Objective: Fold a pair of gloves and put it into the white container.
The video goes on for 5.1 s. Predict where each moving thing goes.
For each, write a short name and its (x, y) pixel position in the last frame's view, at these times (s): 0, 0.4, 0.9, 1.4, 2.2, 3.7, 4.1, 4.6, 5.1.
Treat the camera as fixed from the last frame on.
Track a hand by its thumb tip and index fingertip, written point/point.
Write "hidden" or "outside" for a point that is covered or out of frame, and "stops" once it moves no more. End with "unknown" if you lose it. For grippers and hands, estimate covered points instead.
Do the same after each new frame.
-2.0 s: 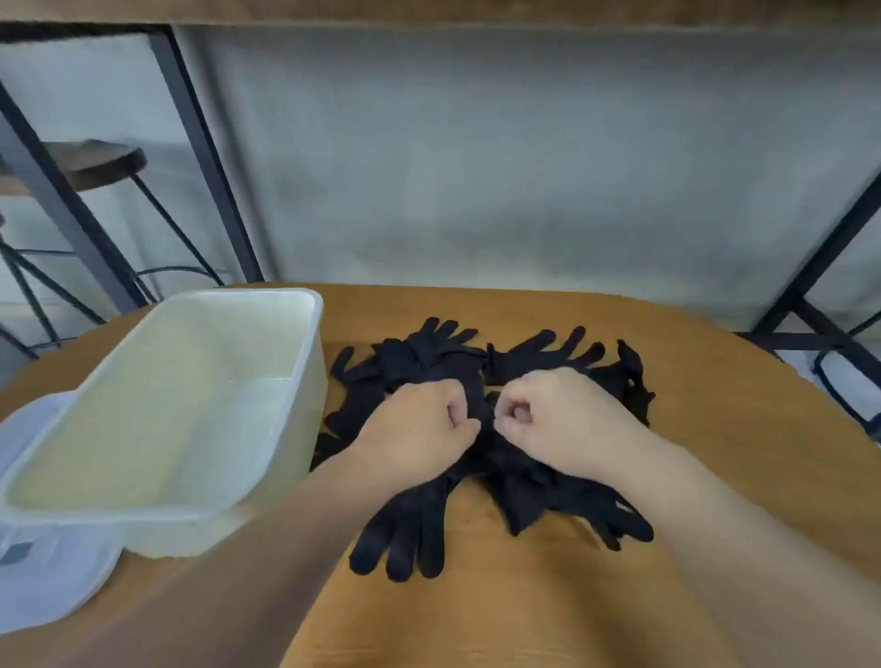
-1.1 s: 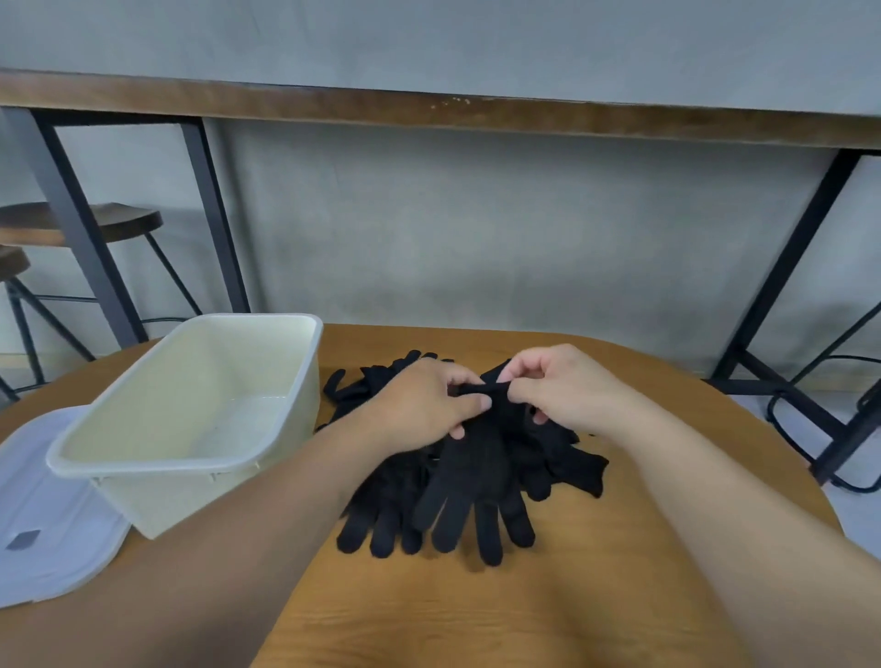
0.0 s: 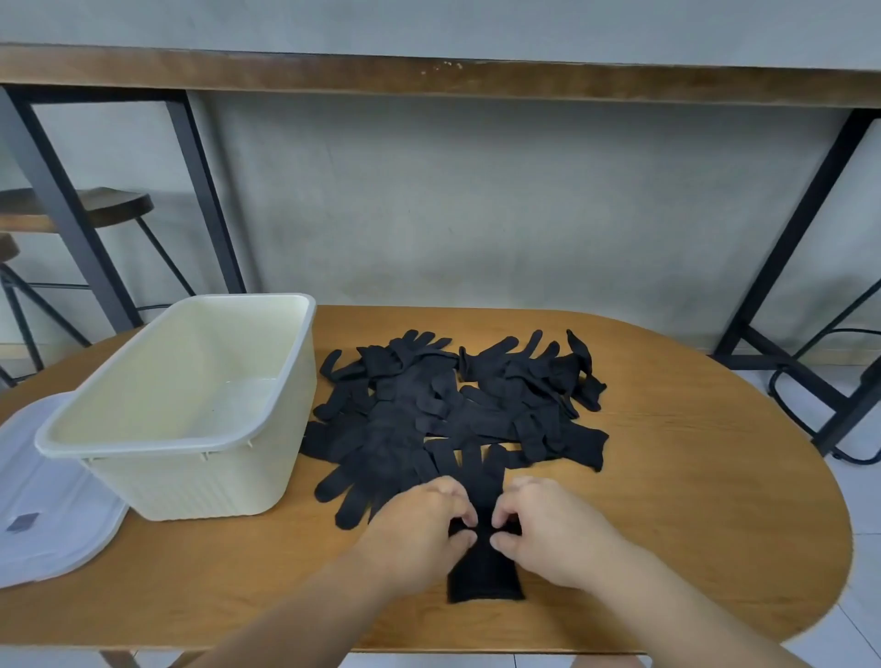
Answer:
black knit glove: (379, 468) (398, 466) (392, 415) (439, 372) (458, 428) (474, 529) stops
left hand: (479, 523)/(482, 512) (386, 420)/(374, 402) (402, 381)/(397, 366) (440, 300)/(434, 303) (474, 352)/(483, 347) (483, 596)/(486, 550) (485, 601)/(487, 566) (484, 591)/(493, 565) (482, 558)/(484, 571)
right hand: (486, 530)/(488, 521) (442, 442)/(435, 454) (406, 390)/(427, 356) (468, 309)/(470, 309) (478, 363)/(469, 355) (493, 563)/(478, 549) (483, 602)/(475, 551) (521, 518)/(501, 504) (507, 452)/(499, 452)

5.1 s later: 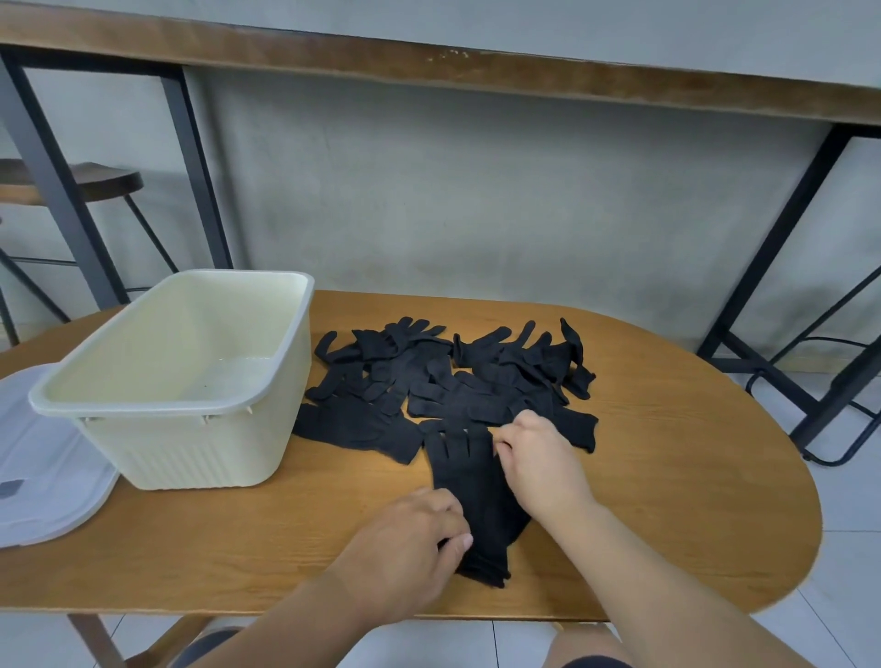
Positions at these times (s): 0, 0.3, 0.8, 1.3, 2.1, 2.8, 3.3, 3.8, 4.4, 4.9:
left hand: (477, 526)/(478, 541) (481, 544)/(476, 539) (478, 535)/(477, 532) (463, 572)/(473, 529) (463, 564)/(474, 544) (463, 507)/(454, 498) (476, 544)/(480, 505) (462, 484)/(460, 475) (475, 516)/(471, 478) (452, 459)/(444, 443)
right hand: (501, 432)/(492, 433) (476, 428)/(471, 419) (480, 532)/(483, 534) (475, 557)/(480, 575) (498, 559)/(490, 560) (477, 500)/(487, 495) (482, 547)/(467, 501) (482, 491)/(476, 481) (483, 519)/(470, 480) (475, 468)/(476, 452)

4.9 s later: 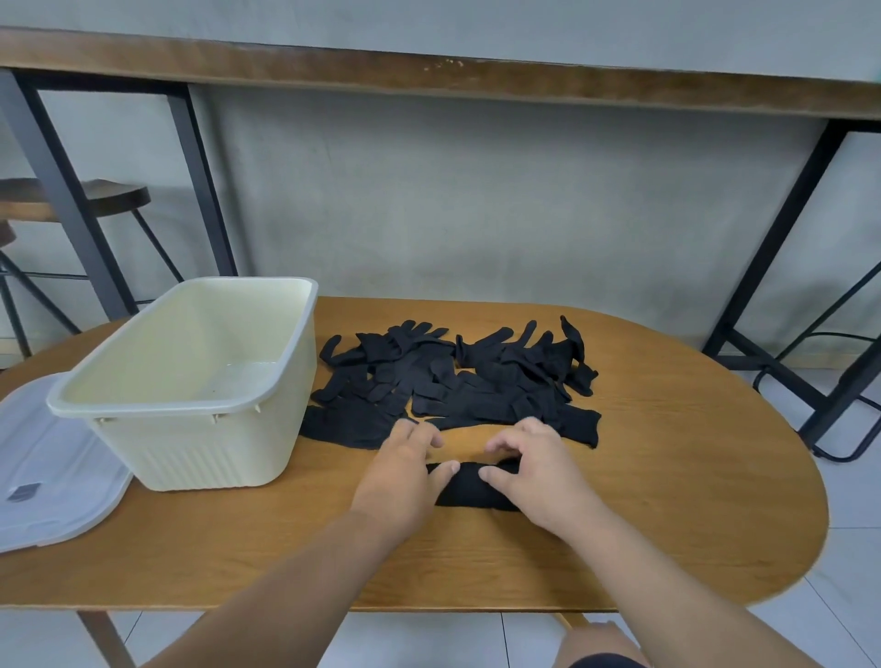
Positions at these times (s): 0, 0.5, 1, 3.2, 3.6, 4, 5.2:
black knit glove: (472, 489) (469, 486) (391, 320) (241, 351) stops
black knit glove: (472, 488) (469, 485) (391, 319) (241, 350) stops
black knit glove: (355, 423) (355, 423) (355, 423) (355, 423) (355, 423) (379, 414) (392, 467)
left hand: (456, 455)/(447, 440) (459, 488)/(469, 461) (369, 319)/(372, 313) (222, 291)/(226, 301) (370, 300)/(379, 311) (394, 449)/(397, 427) (367, 474)/(392, 471)
right hand: (479, 464)/(479, 449) (472, 494)/(462, 461) (389, 337)/(377, 332) (266, 261)/(266, 276) (373, 336)/(380, 356) (409, 424)/(402, 435) (423, 473)/(400, 474)

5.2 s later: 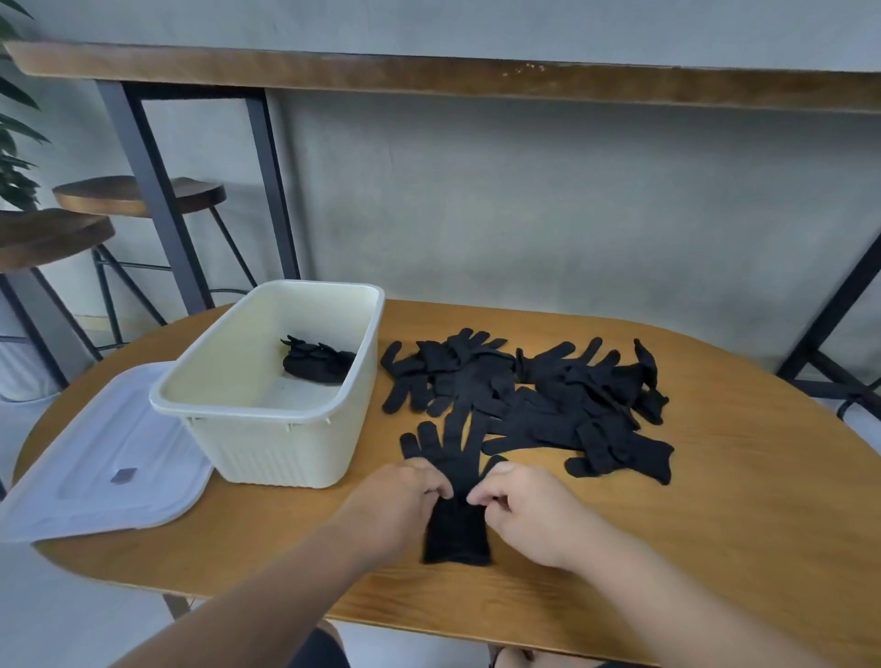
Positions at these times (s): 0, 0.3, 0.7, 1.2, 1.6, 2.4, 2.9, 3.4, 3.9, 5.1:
black knit glove: (619, 449) (619, 449) (617, 446) (633, 431) (630, 376) (538, 366) (526, 379) (463, 361) (447, 473) (452, 486)
left hand: (430, 490)/(454, 489) (460, 513)/(454, 507) (558, 454)/(563, 462) (641, 447)/(629, 423) (663, 333)/(659, 333) (547, 294)/(544, 297) (498, 341)/(515, 299) (466, 300)/(469, 297) (445, 540)/(452, 520) (443, 553)/(458, 527)
right hand: (488, 496)/(463, 494) (477, 505)/(471, 498) (655, 448)/(646, 429) (663, 424)/(676, 442) (668, 300)/(657, 327) (564, 305)/(560, 306) (520, 330)/(518, 294) (496, 316)/(490, 312) (459, 527)/(439, 508) (468, 534)/(447, 516)

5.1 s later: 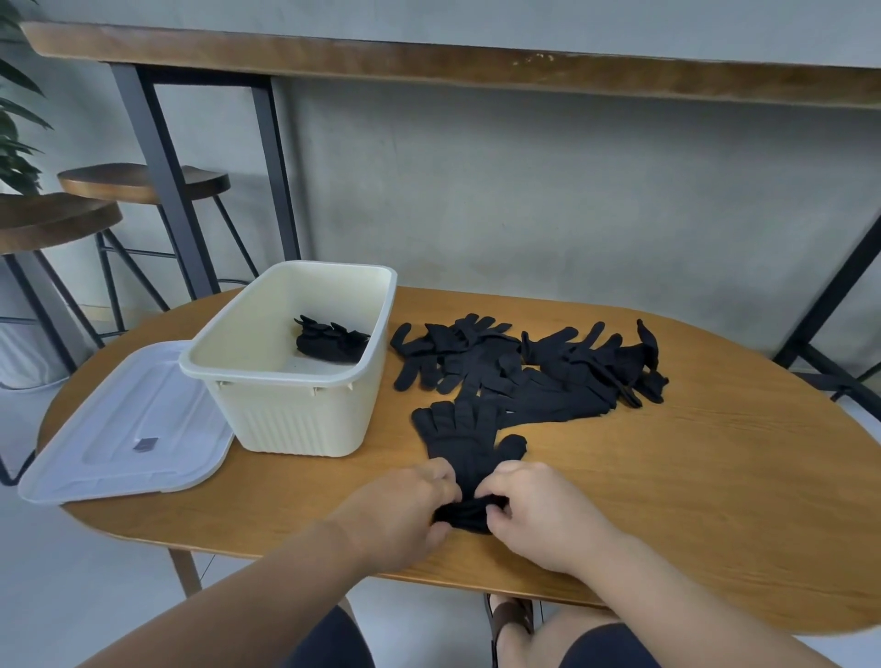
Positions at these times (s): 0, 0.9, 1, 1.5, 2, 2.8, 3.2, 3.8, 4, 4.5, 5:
left hand: (459, 513)/(472, 491) (444, 505)/(467, 498) (444, 500)/(470, 492) (463, 489)/(470, 476) (469, 501)/(480, 494) (457, 472)/(445, 456) (467, 490)/(469, 468) (445, 454)/(451, 456) (444, 453)/(445, 446) (466, 497)/(456, 444) (449, 426)/(445, 422)
right hand: (483, 495)/(461, 480) (457, 407)/(449, 402) (473, 386)/(465, 383) (472, 444)/(464, 448) (472, 522)/(469, 504) (472, 470)/(483, 472) (480, 496)/(469, 488) (478, 456)/(466, 457) (472, 456)/(470, 451) (469, 492)/(457, 451) (465, 436)/(468, 427)

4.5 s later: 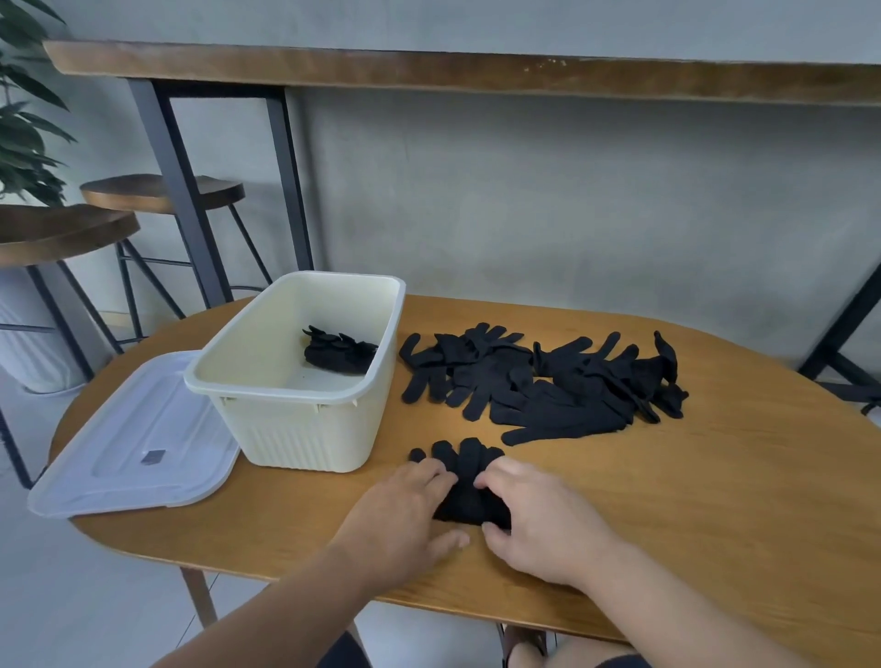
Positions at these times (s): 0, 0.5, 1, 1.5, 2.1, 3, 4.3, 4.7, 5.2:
black knit glove: (468, 489) (469, 476) (465, 475) (429, 295) (324, 377) (321, 364) stops
black knit glove: (468, 486) (469, 475) (465, 474) (429, 294) (324, 377) (321, 364) stops
black knit glove: (564, 413) (564, 413) (564, 413) (564, 413) (564, 413) (564, 413) (589, 400) (551, 400) (539, 401)
left hand: (474, 519)/(464, 462) (458, 443)/(454, 439) (461, 480)/(466, 459) (402, 295)/(420, 284) (320, 361)/(321, 358) (302, 331)/(289, 337) (607, 402)/(605, 393) (567, 344)/(575, 356) (524, 325)/(532, 324)
right hand: (477, 514)/(465, 470) (474, 454)/(477, 444) (469, 486)/(459, 456) (429, 311)/(420, 308) (336, 370)/(341, 363) (323, 308)/(341, 316) (610, 383)/(609, 398) (585, 370)/(576, 353) (555, 335)/(554, 347)

